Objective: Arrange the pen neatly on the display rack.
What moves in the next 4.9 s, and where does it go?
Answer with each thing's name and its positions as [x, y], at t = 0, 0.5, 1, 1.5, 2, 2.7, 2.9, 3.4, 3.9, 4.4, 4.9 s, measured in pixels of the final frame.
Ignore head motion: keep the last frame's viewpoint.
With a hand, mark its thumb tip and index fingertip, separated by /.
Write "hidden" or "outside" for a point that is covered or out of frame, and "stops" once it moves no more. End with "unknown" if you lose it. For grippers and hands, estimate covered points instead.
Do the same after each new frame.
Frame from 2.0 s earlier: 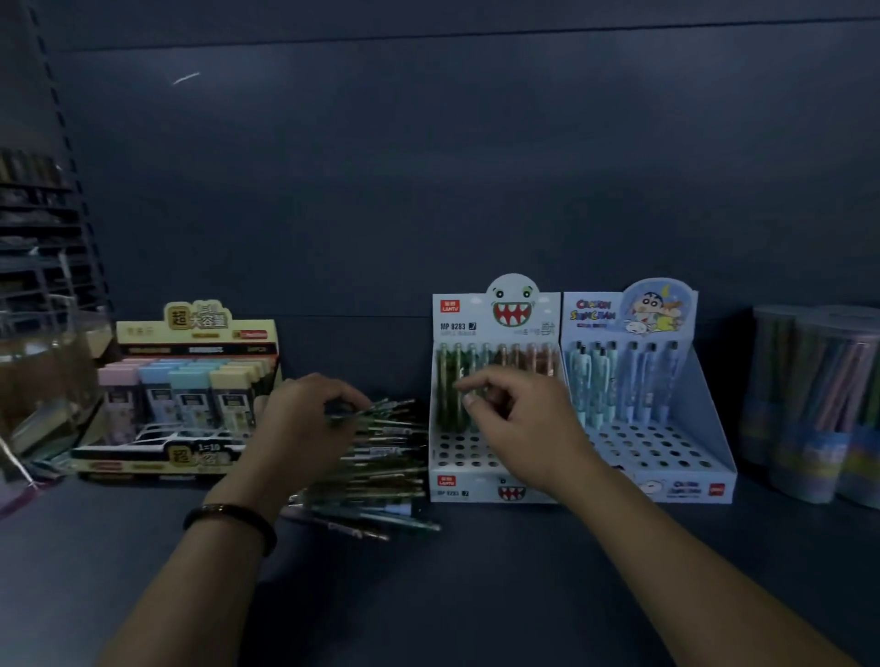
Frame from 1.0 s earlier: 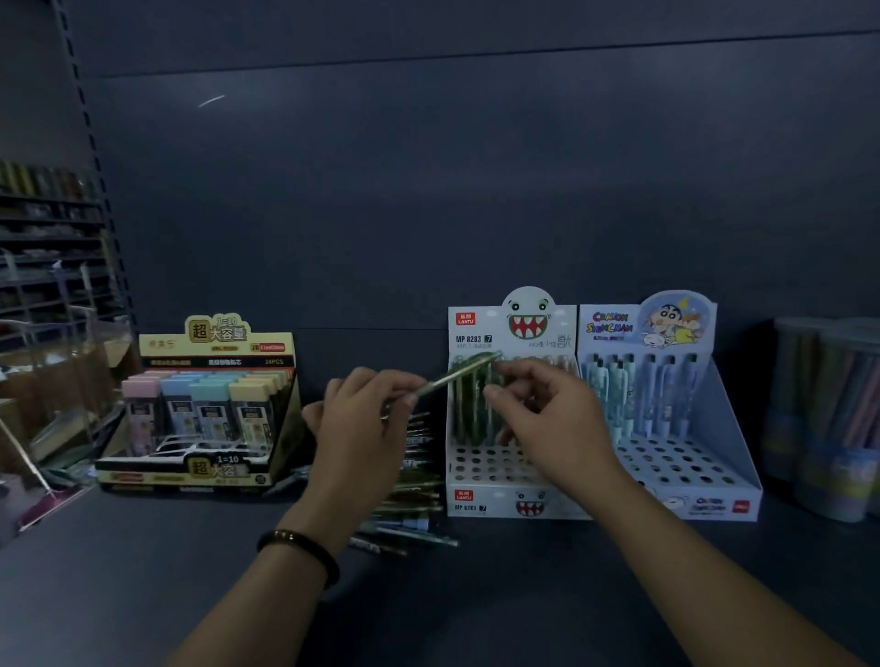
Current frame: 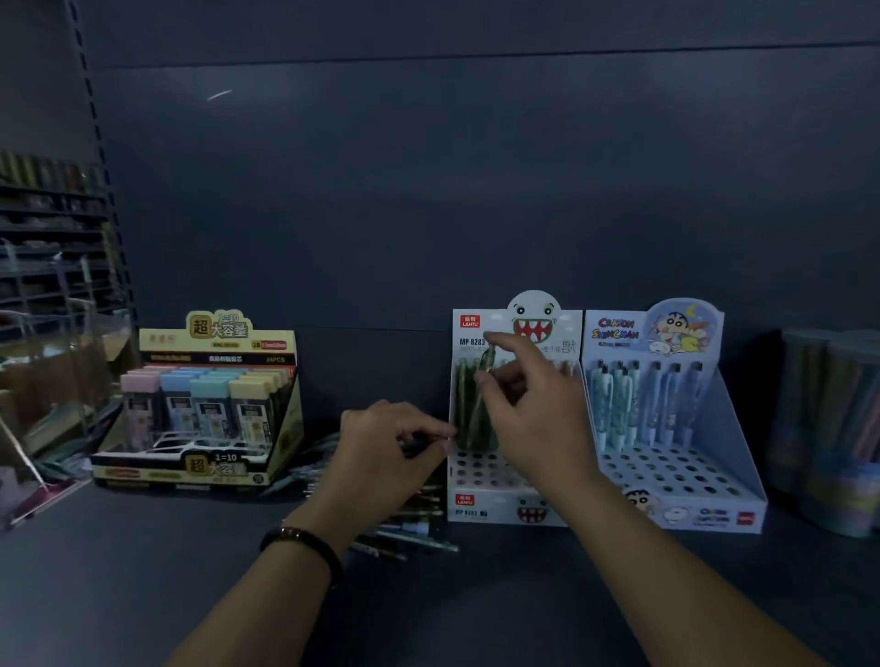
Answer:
translucent green pen: [480, 393] [465, 406] [464, 409] [464, 409] [464, 409] [464, 409] [464, 409] [464, 409] [464, 409] [464, 409] hidden
translucent green pen: hidden hidden hidden hidden [389, 402] [493, 382] [511, 395] [496, 400] [484, 408] [479, 410] hidden
left hand: [451, 445]/[457, 432] [364, 411]/[376, 407] [375, 438]/[394, 427] [373, 446]/[383, 444] [359, 410]/[376, 407] [446, 416]/[446, 404] [454, 445]/[457, 447] [465, 466]/[469, 469] [463, 463]/[467, 468] [445, 438]/[451, 440] [363, 421]/[375, 424]
right hand: [482, 371]/[487, 335] [487, 386]/[463, 346] [488, 415]/[462, 346] [526, 372]/[515, 358] [514, 382]/[502, 380] [531, 347]/[526, 348] [533, 352]/[534, 337] [506, 366]/[506, 349] [495, 381]/[487, 358] [500, 406]/[480, 353] [443, 433]/[437, 430]

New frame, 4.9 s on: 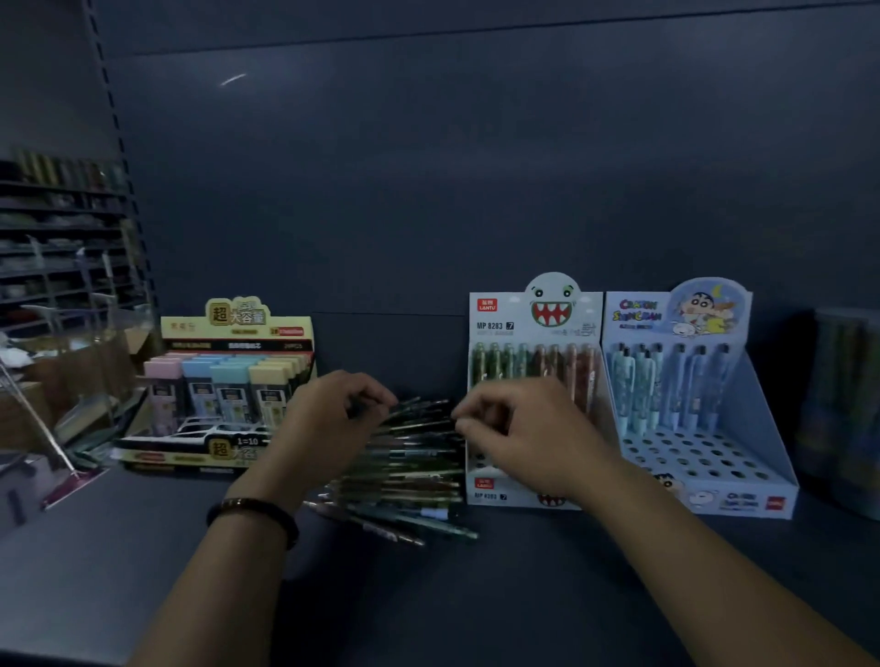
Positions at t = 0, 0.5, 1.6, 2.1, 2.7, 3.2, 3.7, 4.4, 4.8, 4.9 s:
translucent green pen: hidden [398, 495] [493, 376] [497, 389] [481, 403] [480, 403] [480, 403] hidden hidden hidden
translucent green pen: hidden hidden hidden hidden hidden hidden [422, 429] [425, 582] [411, 528] [428, 459]
left hand: [381, 405]/[393, 408] [383, 411]/[400, 411] [480, 427]/[486, 393] [452, 439]/[462, 425] [419, 441]/[422, 434] [440, 473]/[439, 457] [421, 399]/[427, 416] [405, 381]/[402, 414] [412, 386]/[402, 419] [425, 394]/[426, 420]
right hand: [462, 415]/[456, 413] [435, 503]/[446, 490] [511, 342]/[521, 310] [505, 365]/[504, 331] [499, 390]/[478, 342] [507, 368]/[499, 355] [487, 381]/[483, 379] [387, 571]/[453, 536] [451, 530]/[473, 525] [461, 478]/[487, 480]

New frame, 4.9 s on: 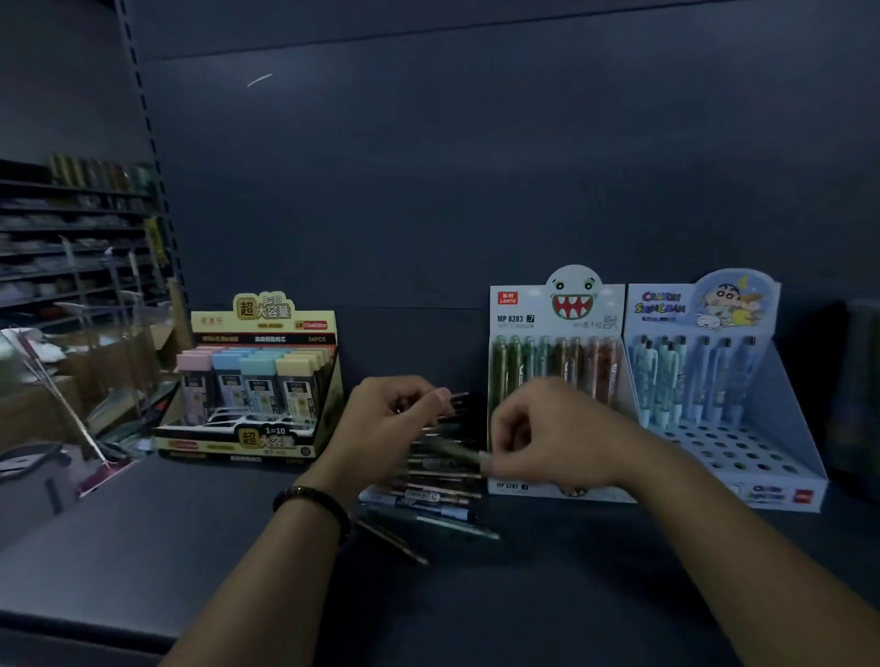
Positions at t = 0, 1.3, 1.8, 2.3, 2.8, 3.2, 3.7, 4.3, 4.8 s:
translucent green pen: [451, 448] [522, 393] stops
translucent brown pen: [388, 538] [388, 538] [388, 538] [385, 545] [498, 376] [578, 358] [596, 371] [585, 381] [564, 384]
left hand: [447, 385]/[448, 411] [494, 461]/[501, 455] [399, 456]/[418, 436] [363, 529]/[375, 519] [466, 401]/[489, 384] [507, 400]/[519, 385] [545, 473]/[540, 463] [538, 466]/[535, 461] [470, 411]/[492, 397]
right hand: [484, 467]/[509, 469] [523, 359]/[522, 338] [539, 374]/[518, 337] [531, 379]/[516, 357] [531, 359]/[520, 354] [574, 327]/[579, 299] [599, 325]/[598, 305] [584, 335]/[583, 326] [605, 363]/[578, 326]

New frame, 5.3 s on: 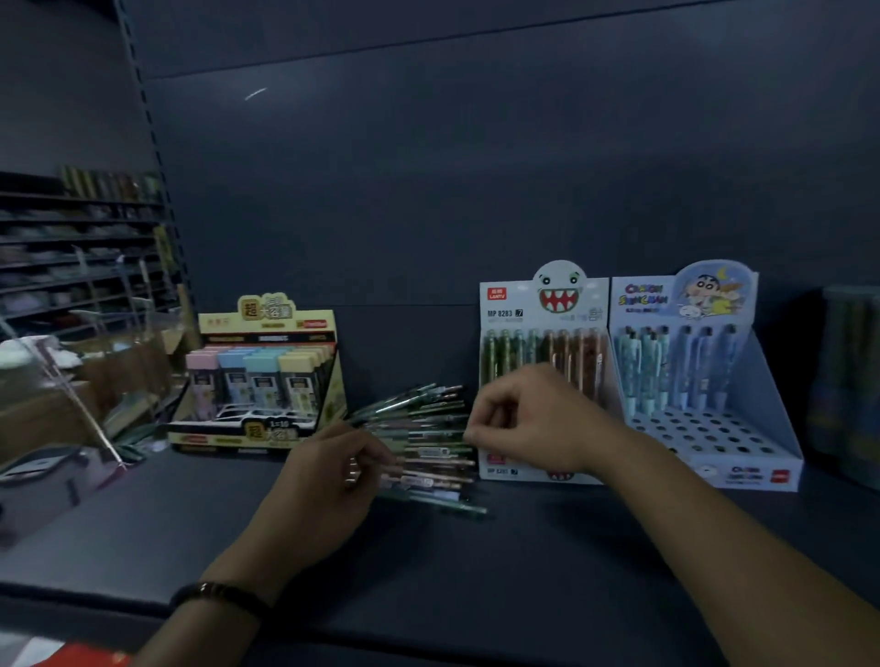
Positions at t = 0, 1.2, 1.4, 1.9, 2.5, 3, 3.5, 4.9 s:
translucent teal pen: [437, 502] [484, 408] [539, 359] [561, 353] [539, 371] [534, 372] hidden hidden
light blue pen: hidden hidden hidden hidden hidden hidden [416, 491] [542, 350]
left hand: [375, 465]/[394, 466] [471, 456]/[454, 458] [516, 404]/[506, 424] [527, 435]/[519, 450] [522, 435]/[522, 445] [515, 435]/[514, 446] [389, 441]/[399, 440] [525, 402]/[528, 406]
right hand: [467, 433]/[475, 439] [511, 354]/[517, 370] [562, 317]/[565, 323] [576, 312]/[579, 310] [555, 343]/[538, 316] [550, 360]/[532, 319] [452, 432]/[458, 439] [549, 326]/[555, 315]

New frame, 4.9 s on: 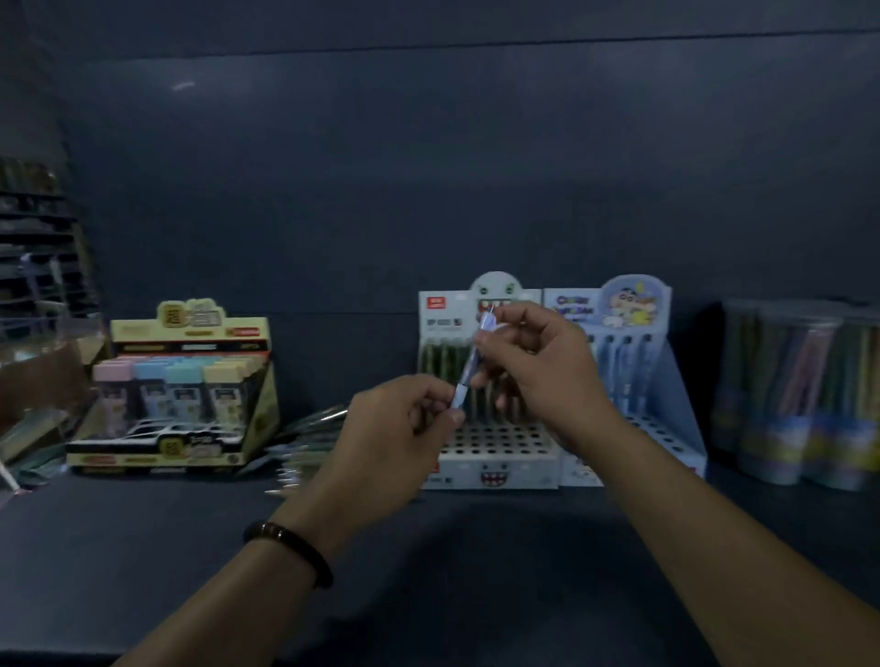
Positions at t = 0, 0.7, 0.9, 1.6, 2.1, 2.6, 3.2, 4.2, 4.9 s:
light blue pen: [473, 359] [647, 356] [637, 362] [619, 377] [610, 380] hidden hidden hidden hidden
translucent pinkish-brown pen: hidden [345, 496] [345, 496] [345, 496] [345, 496] [345, 496] [343, 505] [369, 447] [501, 366]
left hand: [456, 411]/[459, 415] [608, 461]/[601, 443] [603, 460]/[602, 444] [594, 462]/[602, 441] [578, 427]/[595, 408] [325, 462]/[345, 448] [307, 500]/[324, 487] [333, 491]/[334, 491] [480, 460]/[473, 438]
right hand: [480, 336]/[486, 325] [652, 332]/[656, 302] [646, 337]/[651, 306] [626, 356]/[625, 332] [627, 366]/[622, 334] [401, 435]/[404, 444] [383, 490]/[396, 493] [427, 402]/[425, 418] [514, 311]/[517, 300]

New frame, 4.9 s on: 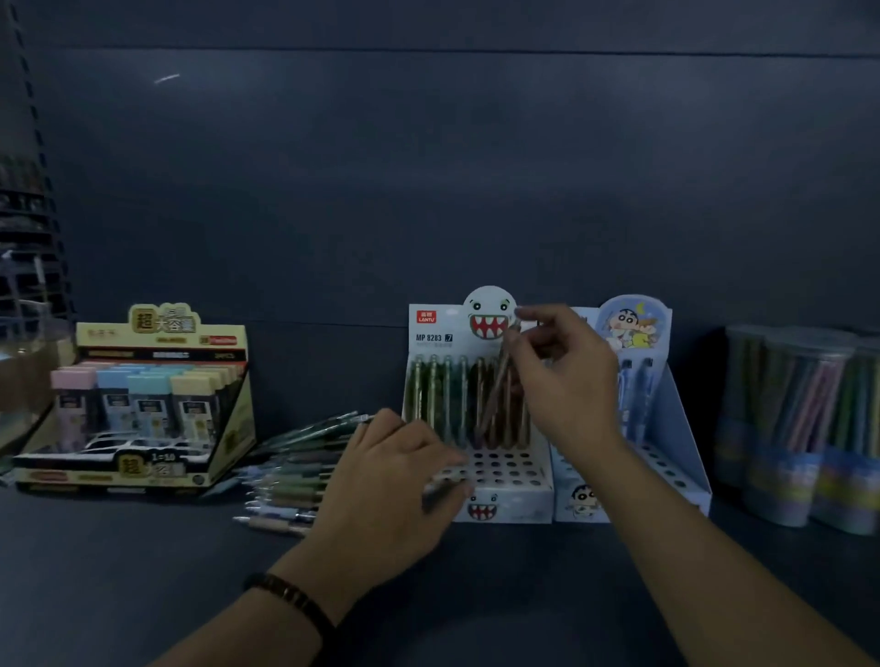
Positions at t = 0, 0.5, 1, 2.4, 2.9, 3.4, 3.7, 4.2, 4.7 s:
translucent pinkish-brown pen: [496, 385] [484, 403] [482, 409] [473, 408] hidden hidden hidden hidden hidden
light blue pen: [280, 512] [280, 512] [280, 512] [273, 531] [337, 471] [541, 372] [665, 362] [684, 391] [677, 407]
left hand: [470, 488]/[463, 463] [471, 492]/[471, 476] [435, 459]/[435, 456] [296, 523]/[307, 514] [325, 499]/[332, 493] [490, 431]/[489, 443] [612, 435]/[598, 441] [629, 482]/[605, 477] [617, 489]/[601, 478]
right hand: [511, 327]/[514, 316] [486, 360]/[486, 343] [507, 388]/[482, 352] [371, 507]/[379, 509] [419, 408]/[421, 416] [542, 341]/[547, 329] [658, 319]/[666, 302] [663, 359]/[670, 335] [667, 377]/[645, 366]

